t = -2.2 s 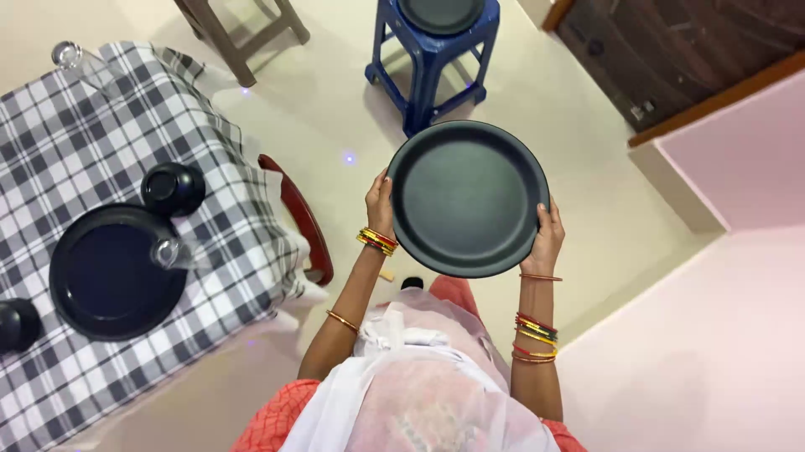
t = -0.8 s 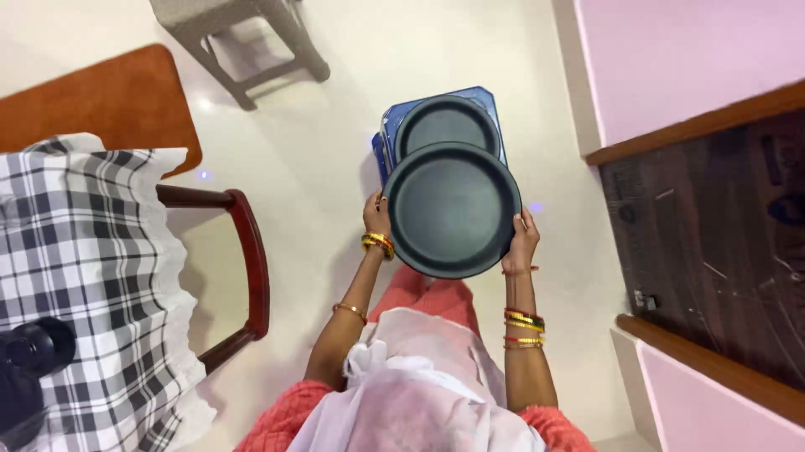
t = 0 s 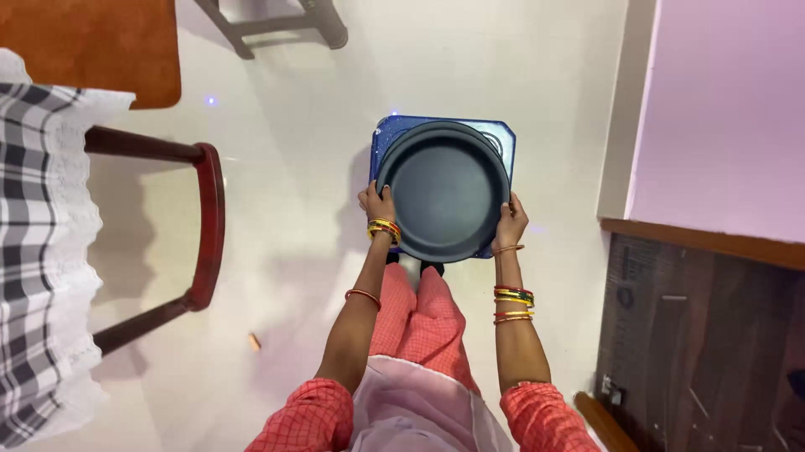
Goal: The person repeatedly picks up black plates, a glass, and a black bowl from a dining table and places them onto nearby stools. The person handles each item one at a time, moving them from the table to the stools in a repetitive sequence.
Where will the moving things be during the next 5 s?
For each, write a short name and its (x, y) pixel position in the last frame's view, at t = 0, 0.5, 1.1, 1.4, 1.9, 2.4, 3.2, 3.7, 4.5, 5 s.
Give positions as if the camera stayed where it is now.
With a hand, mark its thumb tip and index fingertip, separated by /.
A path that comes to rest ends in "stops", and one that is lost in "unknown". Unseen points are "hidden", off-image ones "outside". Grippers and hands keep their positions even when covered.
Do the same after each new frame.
left hand: (387, 186)/(374, 179) (392, 185)/(373, 177) (327, 217)/(295, 209) (241, 235)/(205, 234) (116, 216)/(71, 216) (48, 102)/(2, 101) outside outside outside outside
right hand: (504, 203)/(508, 191) (502, 193)/(509, 179) (417, 180)/(420, 155) (283, 179)/(272, 154) (93, 165)/(64, 139) (1, 23)/outside outside outside outside outside

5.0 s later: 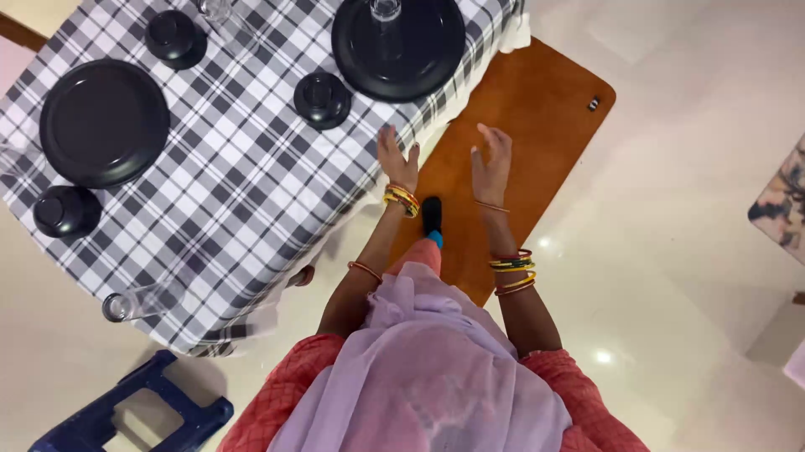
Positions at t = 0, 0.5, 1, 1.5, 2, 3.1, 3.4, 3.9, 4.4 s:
clear drinking glass: (386, 18) (386, 18) (386, 18) (385, 18) outside outside outside outside outside
left hand: (417, 146)/(392, 125) (401, 68)/(367, 52) (400, 47)/(359, 33) (403, 37)/(365, 34) outside outside outside outside outside
right hand: (474, 148)/(480, 125) (447, 49)/(445, 21) (405, 22)/outside (398, 36)/outside (398, 7)/outside outside outside outside outside

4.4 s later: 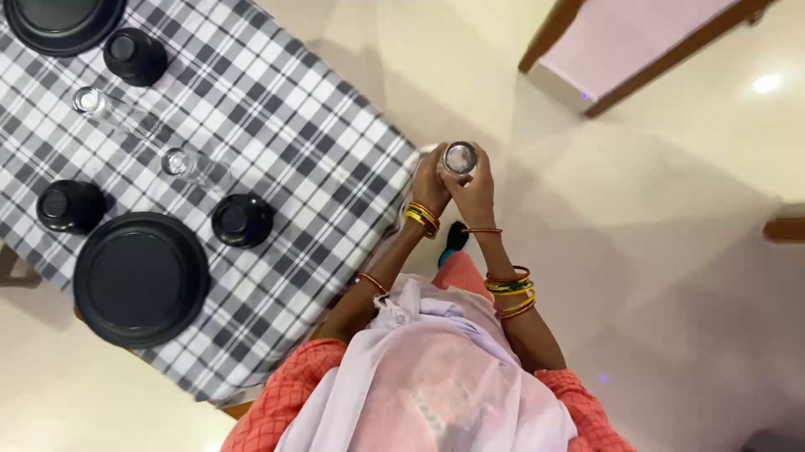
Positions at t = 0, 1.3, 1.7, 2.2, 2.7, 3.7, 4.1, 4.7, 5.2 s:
clear drinking glass: (458, 159) outside outside outside outside outside outside outside outside
left hand: (470, 178)/(443, 144) outside outside outside outside outside outside outside outside
right hand: (443, 173)/(468, 143) outside outside outside outside outside outside outside outside

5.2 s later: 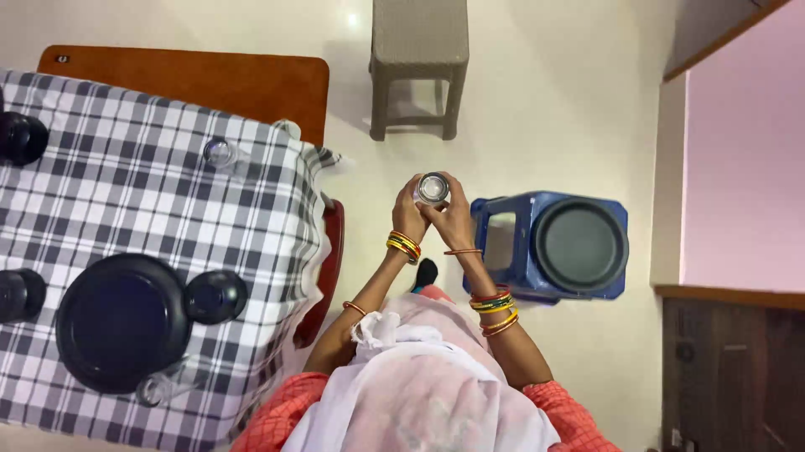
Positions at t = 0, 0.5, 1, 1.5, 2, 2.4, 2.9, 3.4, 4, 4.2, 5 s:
clear drinking glass: (431, 190) (439, 119) (440, 47) (430, 23) (421, 33) (419, 37) (418, 27) stops
left hand: (441, 203)/(422, 177) (455, 113)/(430, 92) (443, 32)/(430, 9) (432, 5)/outside (416, 15)/(407, 5) (414, 16)/(405, 7) (419, 18)/(395, 3) (394, 14)/outside (284, 14)/(254, 15) (264, 17)/(235, 24) outside
right hand: (419, 205)/(439, 173) (436, 112)/(446, 81) (440, 17)/outside outside (418, 4)/outside (419, 11)/outside (423, 9)/outside outside outside outside outside

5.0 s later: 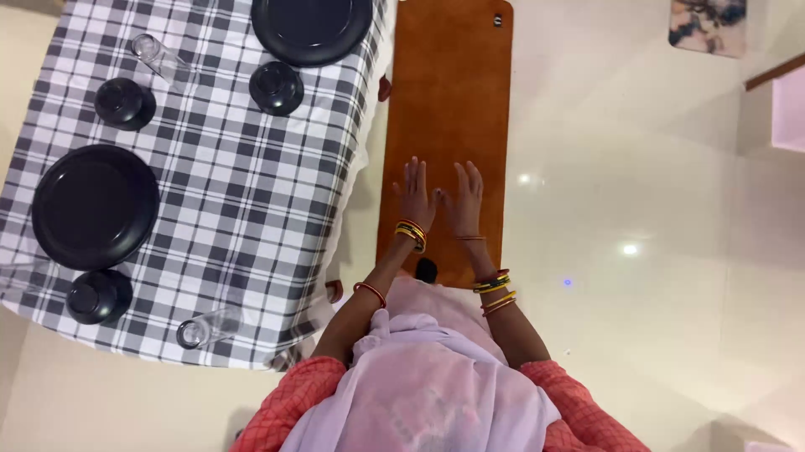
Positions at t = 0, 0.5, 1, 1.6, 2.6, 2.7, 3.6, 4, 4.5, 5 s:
black plate: (312, 18) (312, 18) (312, 18) (312, 18) (316, 36) (318, 39) outside outside outside outside
left hand: (437, 189)/(421, 162) (424, 96)/(405, 72) (385, 20)/(361, 2) outside (313, 61)/(309, 89) (312, 66)/(310, 93) outside/(341, 11) outside outside outside
right hand: (443, 191)/(457, 165) (429, 89)/(434, 57) (392, 4)/outside outside outside outside outside outside outside outside

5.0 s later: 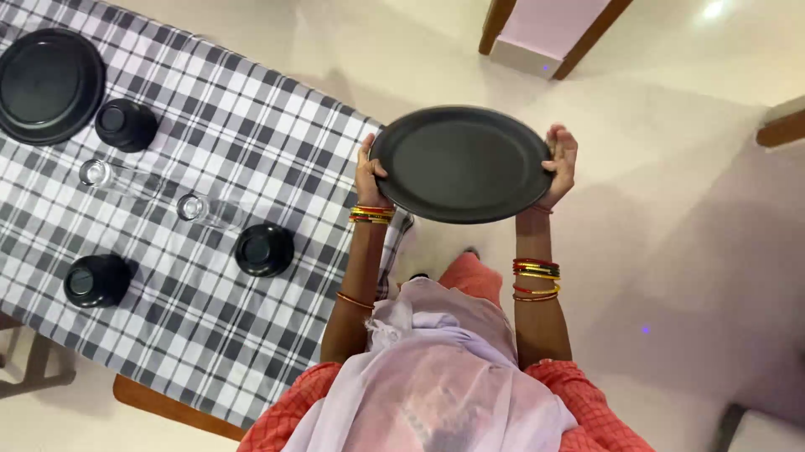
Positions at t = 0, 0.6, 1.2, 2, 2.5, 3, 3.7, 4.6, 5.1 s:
black plate: (460, 164) (461, 30) outside outside outside outside outside outside outside
left hand: (381, 164)/(373, 130) (399, 77)/(372, 43) outside outside outside outside outside outside outside
right hand: (549, 163)/(563, 129) (531, 10)/outside outside outside outside outside outside outside outside

